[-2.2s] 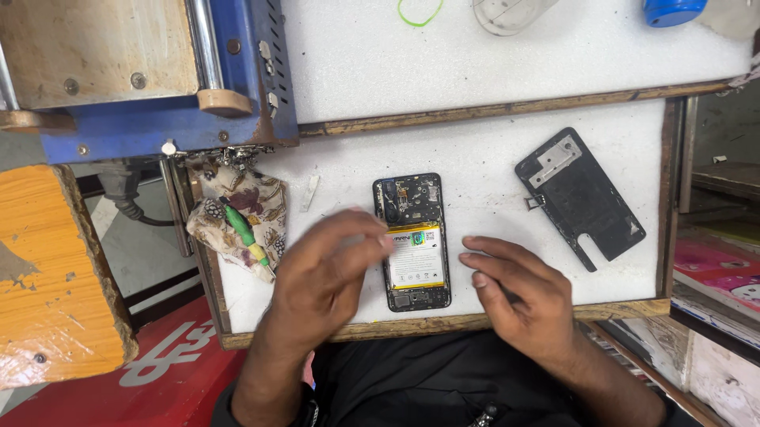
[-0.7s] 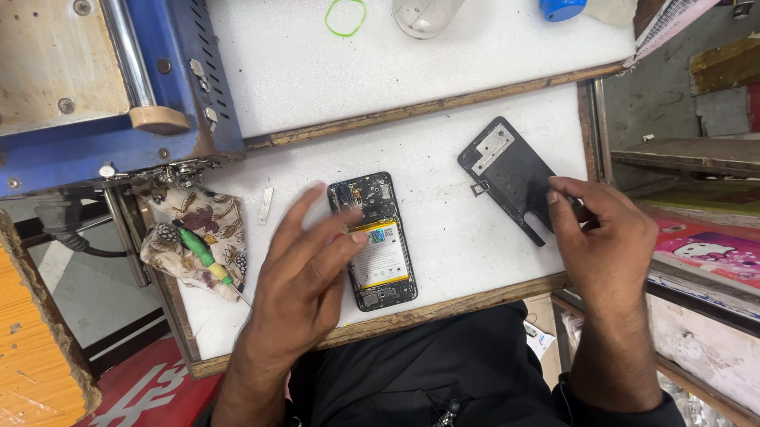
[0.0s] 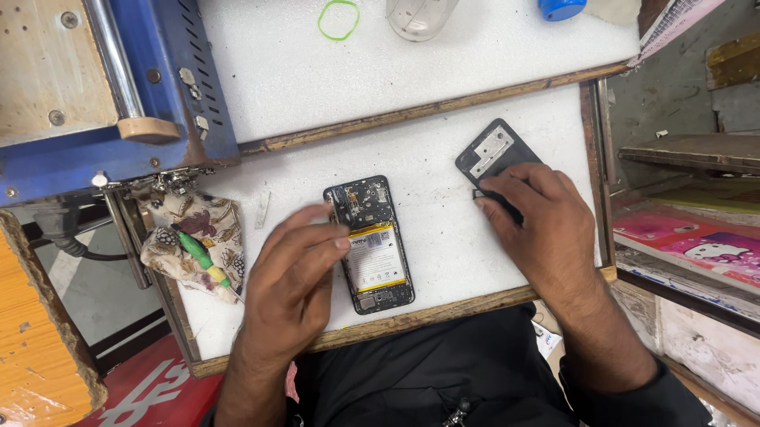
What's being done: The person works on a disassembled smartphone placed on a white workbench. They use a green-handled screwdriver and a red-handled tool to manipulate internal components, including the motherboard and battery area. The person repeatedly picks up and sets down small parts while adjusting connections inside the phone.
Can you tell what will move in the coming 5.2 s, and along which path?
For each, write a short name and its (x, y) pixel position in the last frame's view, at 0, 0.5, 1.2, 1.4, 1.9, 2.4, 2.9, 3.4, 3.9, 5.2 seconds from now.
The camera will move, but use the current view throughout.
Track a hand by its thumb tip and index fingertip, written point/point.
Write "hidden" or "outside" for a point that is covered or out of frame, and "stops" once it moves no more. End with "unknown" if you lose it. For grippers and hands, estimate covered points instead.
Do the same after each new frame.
red-handled screwdriver: hidden hidden (273, 250) (284, 252) (290, 253) (341, 281) (378, 296) (379, 297) (361, 279) (350, 243)
black phone back cover: (511, 170) (522, 172) stops
left hand: (337, 258)/(343, 240) (343, 258)/(352, 242) (298, 250)/(233, 232) (309, 254)/(245, 234) (311, 255)/(248, 236) (360, 290)/(303, 265) (403, 306)/(356, 282) (400, 308)/(347, 285) (385, 288)/(320, 258) (374, 246)/(327, 228)
right hand: (481, 205)/(490, 183) (507, 209)/(514, 187) (465, 209)/(471, 199) (463, 204)/(472, 196) (468, 226)/(476, 235) (434, 264)/(437, 257) (435, 286)/(444, 273) (438, 298)/(442, 273) (431, 278)/(434, 263) (420, 242)/(399, 214)

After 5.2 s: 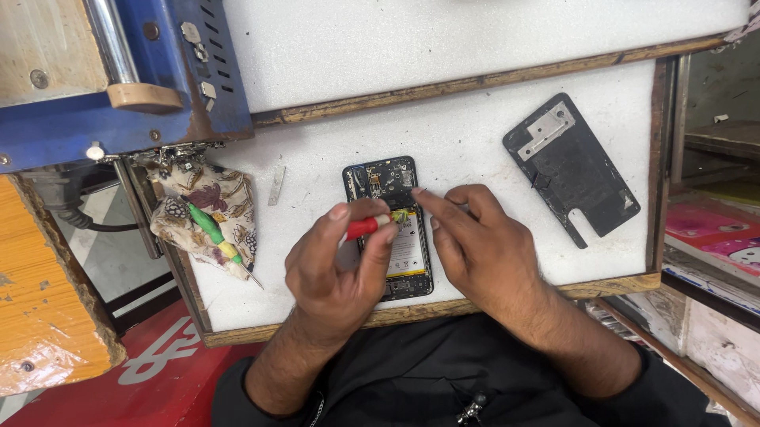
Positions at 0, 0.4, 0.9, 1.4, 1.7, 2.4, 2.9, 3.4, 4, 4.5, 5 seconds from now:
red-handled screwdriver: (368, 224) (379, 215) (357, 211) (387, 229) (407, 221) (407, 205) (417, 206) (373, 204) (337, 248) (415, 247) (290, 212)
left hand: (393, 227)/(345, 208) (404, 217)/(364, 194) (380, 214)/(333, 182) (407, 228)/(409, 218) (415, 238)/(435, 228) (414, 221)/(431, 207) (418, 219)/(446, 210) (388, 208)/(358, 190) (357, 252)/(292, 237) (441, 263)/(445, 247) (337, 215)/(325, 210)
right hand: (440, 223)/(421, 193) (440, 218)/(418, 195) (434, 216)/(411, 197) (434, 216)/(415, 197) (431, 217)/(414, 197) (439, 205)/(420, 190) (450, 195)/(430, 175) (452, 197)/(442, 179) (449, 222)/(457, 217) (455, 249)/(448, 250) (452, 230)/(439, 218)

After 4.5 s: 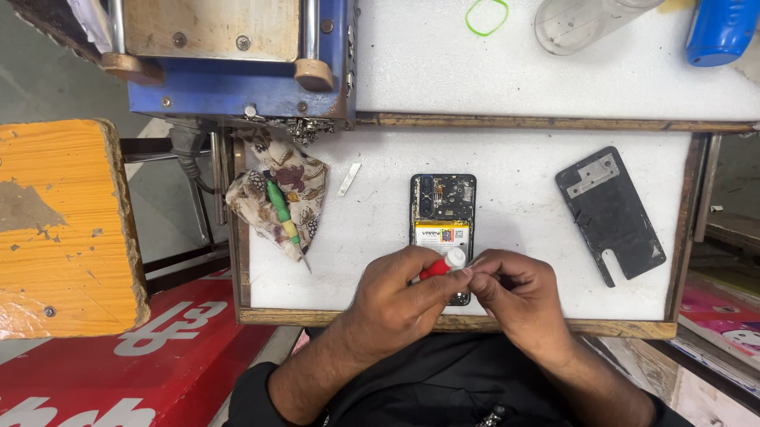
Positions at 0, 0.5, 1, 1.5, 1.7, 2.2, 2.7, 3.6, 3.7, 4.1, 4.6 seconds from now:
red-handled screwdriver: (439, 267) (331, 212) (223, 154) (221, 149) (221, 139) (233, 109) (363, 191) (356, 207) (356, 208) (369, 217) (385, 190)
left hand: (461, 287)/(470, 271) (373, 224)/(364, 216) (292, 147)/(269, 140) (283, 144)/(266, 141) (276, 143)/(264, 138) (266, 137)/(260, 127) (375, 220)/(367, 211) (375, 217)/(338, 180) (374, 218)/(336, 180) (391, 232)/(343, 176) (404, 202)/(362, 149)
right hand: (472, 278)/(464, 279) (474, 259)/(462, 246) (471, 259)/(462, 248) (471, 260)/(463, 250) (471, 260)/(462, 250) (475, 253)/(466, 243) (480, 256)/(470, 249) (495, 261)/(482, 255) (494, 261)/(480, 255) (470, 260)/(468, 244) (468, 248)/(452, 211)

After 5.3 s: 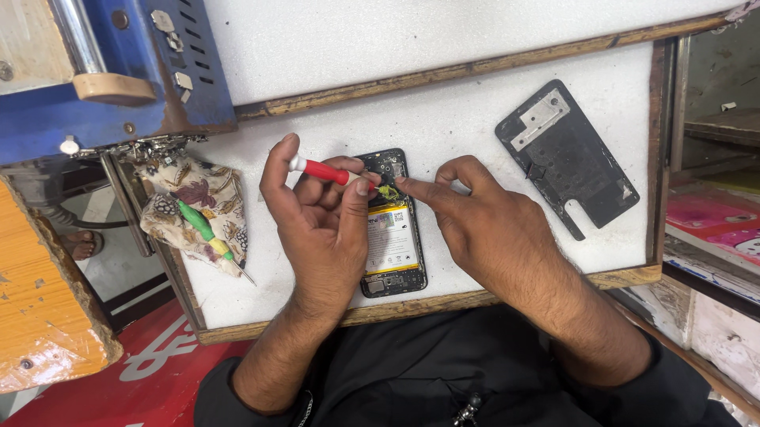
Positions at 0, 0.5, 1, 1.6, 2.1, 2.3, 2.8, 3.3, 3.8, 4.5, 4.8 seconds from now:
red-handled screwdriver: (332, 174) (380, 212) (398, 210) (403, 207) (394, 197) (369, 194) (376, 195) (407, 201) (419, 208) (391, 188) (371, 186)
left hand: (358, 184)/(297, 139) (401, 212)/(382, 207) (411, 219)/(431, 215) (403, 215)/(429, 214) (408, 198)/(420, 188) (394, 199)/(366, 171) (395, 197)/(373, 171) (425, 206)/(444, 197) (437, 215)/(457, 211) (399, 192)/(389, 170) (393, 191)/(362, 163)
right hand: (433, 207)/(409, 184) (436, 204)/(412, 182) (437, 207)/(418, 182) (437, 201)/(418, 182) (434, 199)/(417, 180) (436, 198)/(409, 178) (437, 199)/(406, 178) (440, 205)/(429, 188) (436, 206)/(423, 186) (434, 196)/(414, 174) (438, 198)/(414, 173)

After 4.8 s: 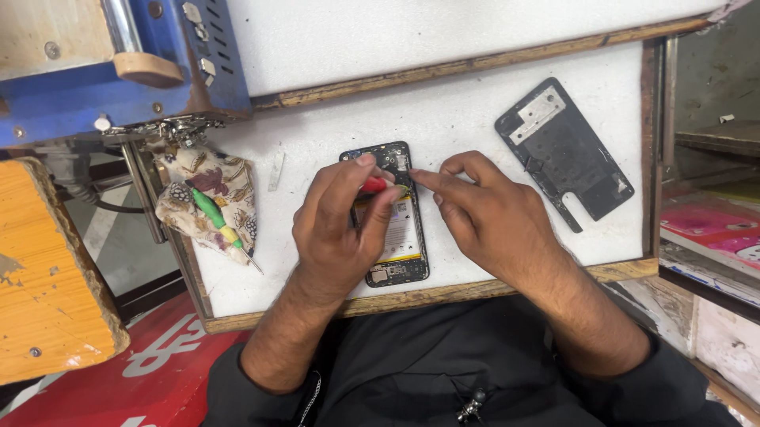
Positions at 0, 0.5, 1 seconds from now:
red-handled screwdriver: (375, 184) (374, 191) (456, 238)
left hand: (397, 190)/(367, 159) (396, 195)/(365, 170) (464, 255)/(491, 254)
right hand: (441, 200)/(417, 175) (443, 206)/(420, 183) (440, 225)/(431, 195)

